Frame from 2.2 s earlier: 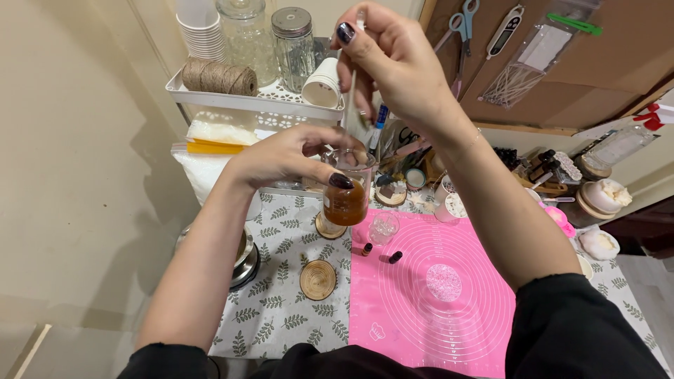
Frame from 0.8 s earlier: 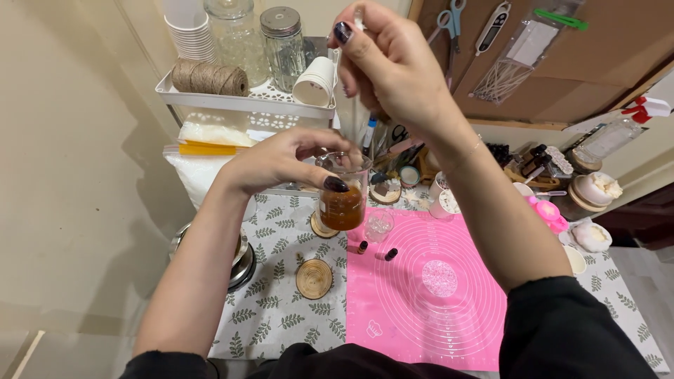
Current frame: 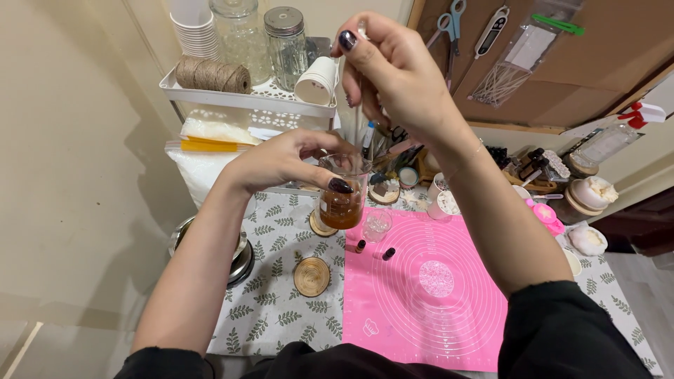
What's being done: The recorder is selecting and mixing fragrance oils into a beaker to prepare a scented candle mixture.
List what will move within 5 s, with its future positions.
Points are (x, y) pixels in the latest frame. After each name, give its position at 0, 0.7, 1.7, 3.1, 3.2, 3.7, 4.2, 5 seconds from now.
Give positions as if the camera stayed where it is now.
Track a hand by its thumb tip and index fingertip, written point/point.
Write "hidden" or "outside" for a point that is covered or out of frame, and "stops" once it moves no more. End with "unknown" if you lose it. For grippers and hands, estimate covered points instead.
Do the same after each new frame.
glass beaker of amber liquid: (342, 194) (344, 196) (341, 192) (359, 199) (357, 201) (338, 219) (319, 261) (317, 269)
glass stirring rod: (357, 111) (358, 112) (357, 115) (359, 116) (348, 115) (347, 191) (328, 235) (321, 245)
left hand: (333, 185)/(354, 158) (335, 188)/(355, 164) (328, 182)/(349, 156) (348, 188)/(370, 161) (352, 192)/(371, 165) (348, 239)/(334, 198) (330, 265)/(312, 245) (327, 275)/(306, 256)
right hand: (351, 37)/(340, 52) (346, 35)/(337, 56) (353, 25)/(343, 52) (355, 31)/(338, 52) (347, 32)/(334, 51) (369, 157)/(359, 157) (339, 219)/(331, 217) (345, 256)/(343, 244)

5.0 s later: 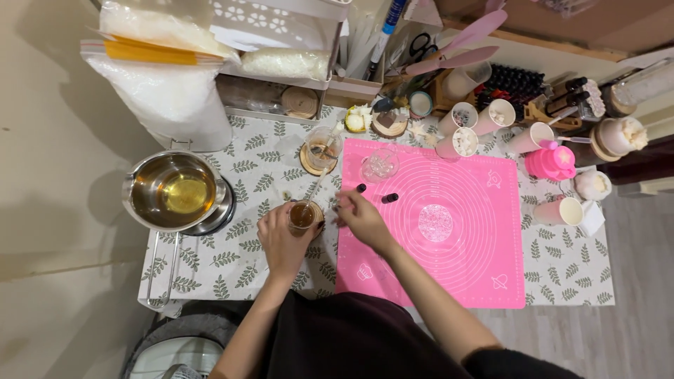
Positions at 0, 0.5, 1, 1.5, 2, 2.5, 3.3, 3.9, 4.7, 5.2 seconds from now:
left hand: (316, 228)/(292, 205) (315, 246)/(274, 215) (303, 252)/(265, 221) (323, 212)/(325, 210) (446, 191)/(440, 165) (443, 188)/(430, 163) (441, 196)/(426, 167) (439, 198)/(425, 169) (425, 204)/(408, 178) (425, 206)/(408, 181)
right hand: (338, 209)/(336, 193) (378, 212)/(394, 200) (379, 213)/(390, 198) (460, 196)/(454, 196) (571, 118)/(557, 131) (520, 81)/(523, 73) (516, 73)/(519, 65) (547, 70)/(544, 66) (501, 76)/(501, 64) (515, 65)/(518, 59)

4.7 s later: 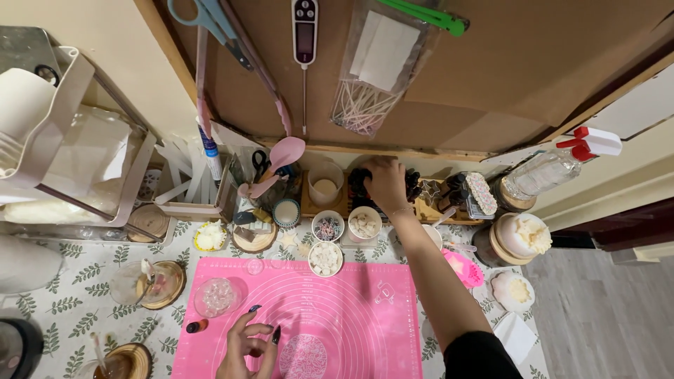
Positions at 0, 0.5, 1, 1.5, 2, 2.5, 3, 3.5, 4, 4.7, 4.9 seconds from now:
dark blue dropper bottle: hidden hidden (397, 183) (412, 227) (408, 186) (388, 187) outside outside outside outside outside
black bottle cap: hidden hidden (381, 185) (407, 207) (386, 195) (371, 187) outside outside outside outside outside
left hand: (271, 343)/(249, 311) (270, 346)/(248, 314) (280, 347)/(260, 313) (284, 354)/(270, 315) (278, 357)/(260, 318) (268, 351)/(262, 315) outside/(222, 371) outside outside outside outside
right hand: (366, 178)/(365, 166) (375, 168)/(376, 161) (421, 190)/(415, 177) (416, 208)/(406, 185) (407, 182)/(404, 174) (405, 186)/(404, 179) (235, 366)/(229, 367) outside outside outside outside

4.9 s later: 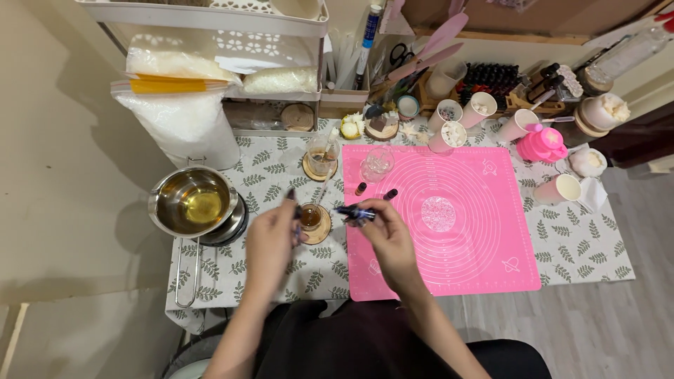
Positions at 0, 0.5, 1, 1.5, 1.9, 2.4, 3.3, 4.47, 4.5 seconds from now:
dark blue dropper bottle: (359, 214) (422, 210) (446, 183) (439, 164) (432, 159) (443, 158) (429, 134) (400, 145) (403, 147)
light blue scissors: outside outside outside outside outside outside outside (473, 140) (476, 151)
left hand: (292, 201)/(302, 225) (303, 217)/(308, 206) (341, 193)/(350, 191) (384, 176)/(393, 179) (409, 181)/(398, 167) (441, 172)/(431, 157) (438, 144)/(417, 123) (401, 158)/(386, 130) (403, 159)/(389, 131)
right hand: (361, 223)/(359, 206) (420, 211)/(420, 203) (453, 182)/(447, 178) (451, 159)/(440, 158) (434, 158)/(429, 157) (458, 159)/(441, 157) outside (478, 124)/(467, 134) (478, 132)/(465, 146)

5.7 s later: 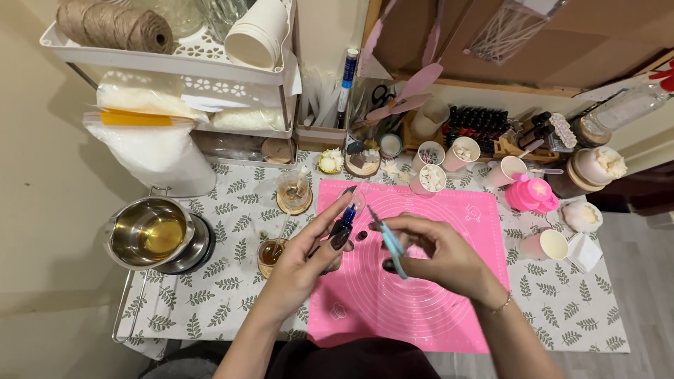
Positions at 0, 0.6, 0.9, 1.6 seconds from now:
dark blue dropper bottle: (343, 225) (356, 236) (366, 241) (366, 246)
light blue scissors: (389, 241) (402, 237) (410, 241) (415, 246)
left hand: (341, 243)/(348, 199) (362, 256)/(366, 209) (373, 258)/(379, 213) (372, 265)/(381, 220)
right hand: (393, 265)/(377, 229) (422, 264)/(383, 226) (432, 269)/(389, 225) (435, 271)/(397, 232)

